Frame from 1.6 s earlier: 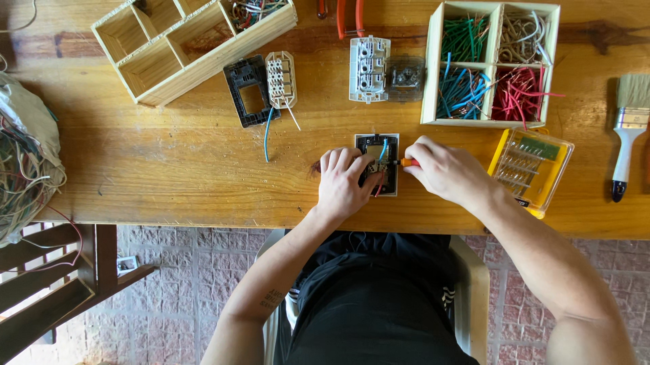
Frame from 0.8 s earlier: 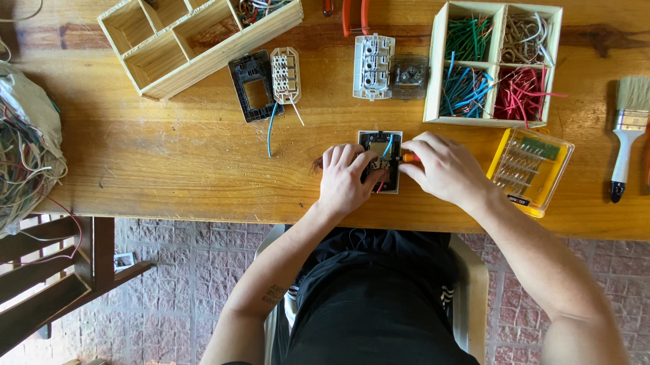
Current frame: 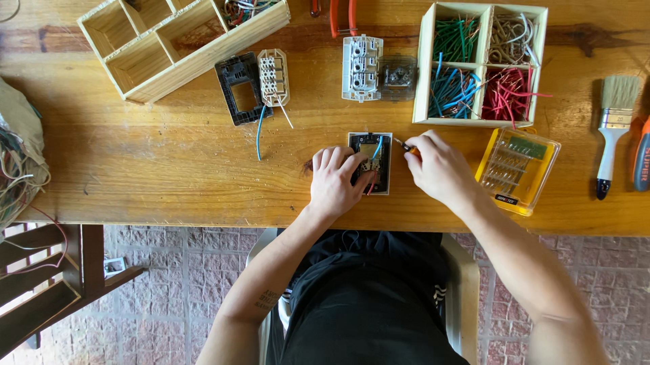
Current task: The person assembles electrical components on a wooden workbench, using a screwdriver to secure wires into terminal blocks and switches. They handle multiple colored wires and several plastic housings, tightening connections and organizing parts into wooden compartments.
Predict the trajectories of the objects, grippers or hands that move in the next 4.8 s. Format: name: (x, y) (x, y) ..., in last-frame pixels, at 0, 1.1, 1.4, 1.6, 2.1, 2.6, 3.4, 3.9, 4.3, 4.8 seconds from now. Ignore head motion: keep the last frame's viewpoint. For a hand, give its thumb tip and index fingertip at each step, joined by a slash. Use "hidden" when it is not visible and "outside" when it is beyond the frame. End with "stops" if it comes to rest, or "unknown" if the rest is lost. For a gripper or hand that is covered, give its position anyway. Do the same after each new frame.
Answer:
orange-handled screwdriver: (411, 150) (420, 159) (417, 156) (417, 163) (406, 175) (403, 175) (401, 173) (404, 176) (407, 173) (428, 153)
right hand: (407, 158)/(406, 147) (455, 105)/(462, 95) (415, 174)/(428, 153) (418, 168)/(426, 158) (407, 182)/(409, 177) (398, 184)/(406, 171) (396, 178)/(404, 177) (398, 182)/(409, 171) (401, 176)/(406, 173) (423, 167)/(427, 151)

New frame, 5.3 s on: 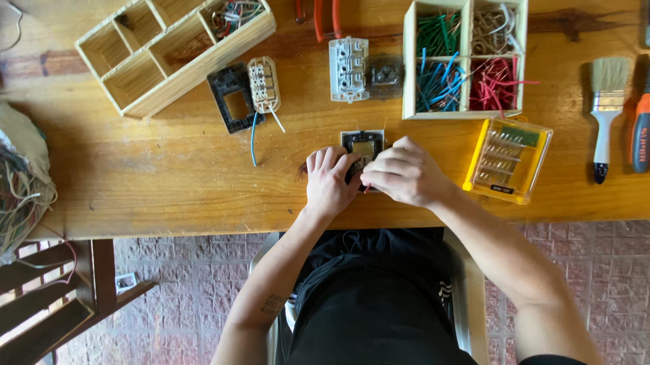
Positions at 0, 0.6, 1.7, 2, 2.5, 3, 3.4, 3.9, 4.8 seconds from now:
orange-handled screwdriver: (412, 156) (403, 165) (403, 165) (403, 165) (401, 166) (410, 165) (436, 152) (432, 143) (395, 155)
black switch housing with white rim: (363, 159) (362, 163) (297, 74) stops
beige terminal block with blue and white wires: (264, 85) (264, 85) hidden hidden (262, 101) (313, 145) (372, 156) stops
left hand: (361, 171)/(358, 157) (366, 171)/(359, 156) (294, 82)/(286, 60) (290, 78)/(289, 58) (271, 131)/(262, 88) (317, 166)/(311, 134) (373, 180)/(369, 137) (366, 190)/(368, 138) (376, 187)/(370, 135)
right hand: (365, 177)/(366, 177) (486, 86)/(501, 70) (414, 158)/(413, 157) (407, 161)/(408, 161) (394, 173)/(406, 156) (401, 166)/(403, 155) (425, 156)/(457, 115) (429, 143)/(453, 121) (390, 161)/(385, 138)

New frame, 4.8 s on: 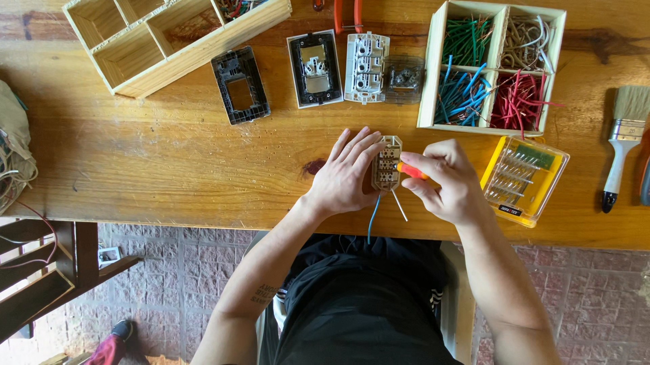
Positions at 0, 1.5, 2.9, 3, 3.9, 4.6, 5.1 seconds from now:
right hand: (408, 177)/(405, 151) (411, 171)/(406, 167) (412, 173)/(420, 170) (412, 174)/(418, 171) (411, 179)/(418, 178) (418, 178)/(427, 177) (416, 181)/(425, 179)

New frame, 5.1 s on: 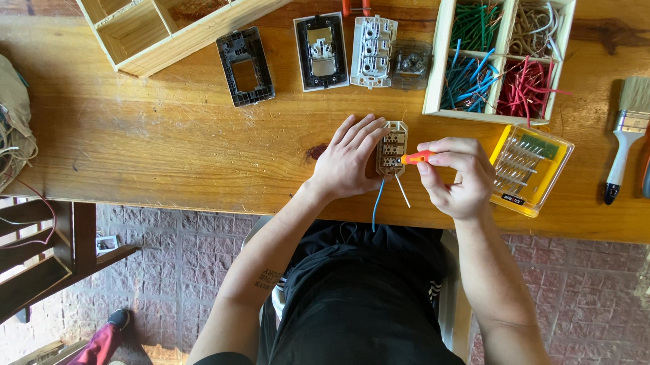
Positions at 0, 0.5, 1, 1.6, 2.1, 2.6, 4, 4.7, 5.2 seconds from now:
right hand: (423, 161)/(431, 160) (423, 171)/(415, 167) (413, 166)/(415, 164) (413, 168)/(414, 161) (408, 166)/(416, 161) (415, 158)/(411, 156) (410, 159)/(427, 150) (427, 158)/(432, 153) (420, 156)/(423, 150)

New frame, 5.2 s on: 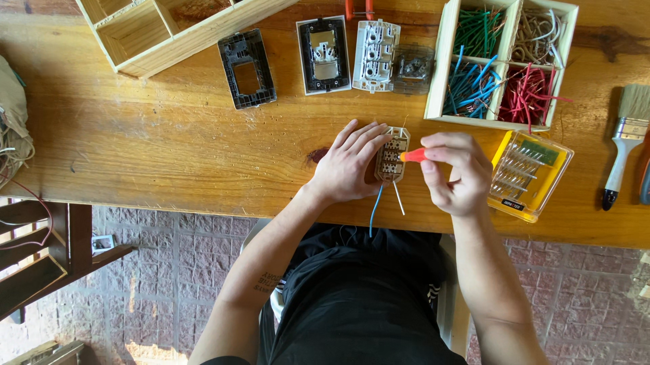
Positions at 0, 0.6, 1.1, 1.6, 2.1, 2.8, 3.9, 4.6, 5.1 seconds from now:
orange-handled screwdriver: (415, 155) (423, 144) (427, 142) (420, 147) (419, 147) (419, 140) (417, 147) stops
right hand: (423, 162)/(426, 156) (429, 149)/(443, 141) (432, 146)/(445, 139) (429, 153)/(428, 146) (421, 161)/(426, 149) (430, 144)/(429, 139) (430, 149)/(416, 140) (423, 148)/(422, 143) (426, 147)/(417, 145)

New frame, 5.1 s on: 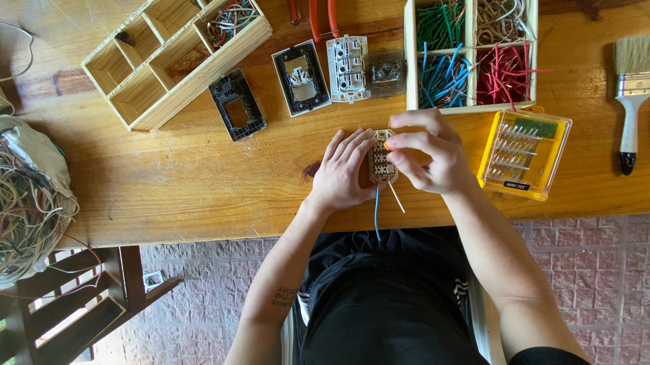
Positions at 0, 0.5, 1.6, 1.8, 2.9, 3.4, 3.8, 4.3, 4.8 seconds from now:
right hand: (398, 145)/(389, 145) (389, 151)/(389, 148) (387, 160)/(395, 155) (387, 161)/(393, 156) (388, 160)/(385, 150) (386, 149)/(381, 151) (387, 149)/(387, 145) (397, 158)/(393, 151) (391, 148)/(381, 148)

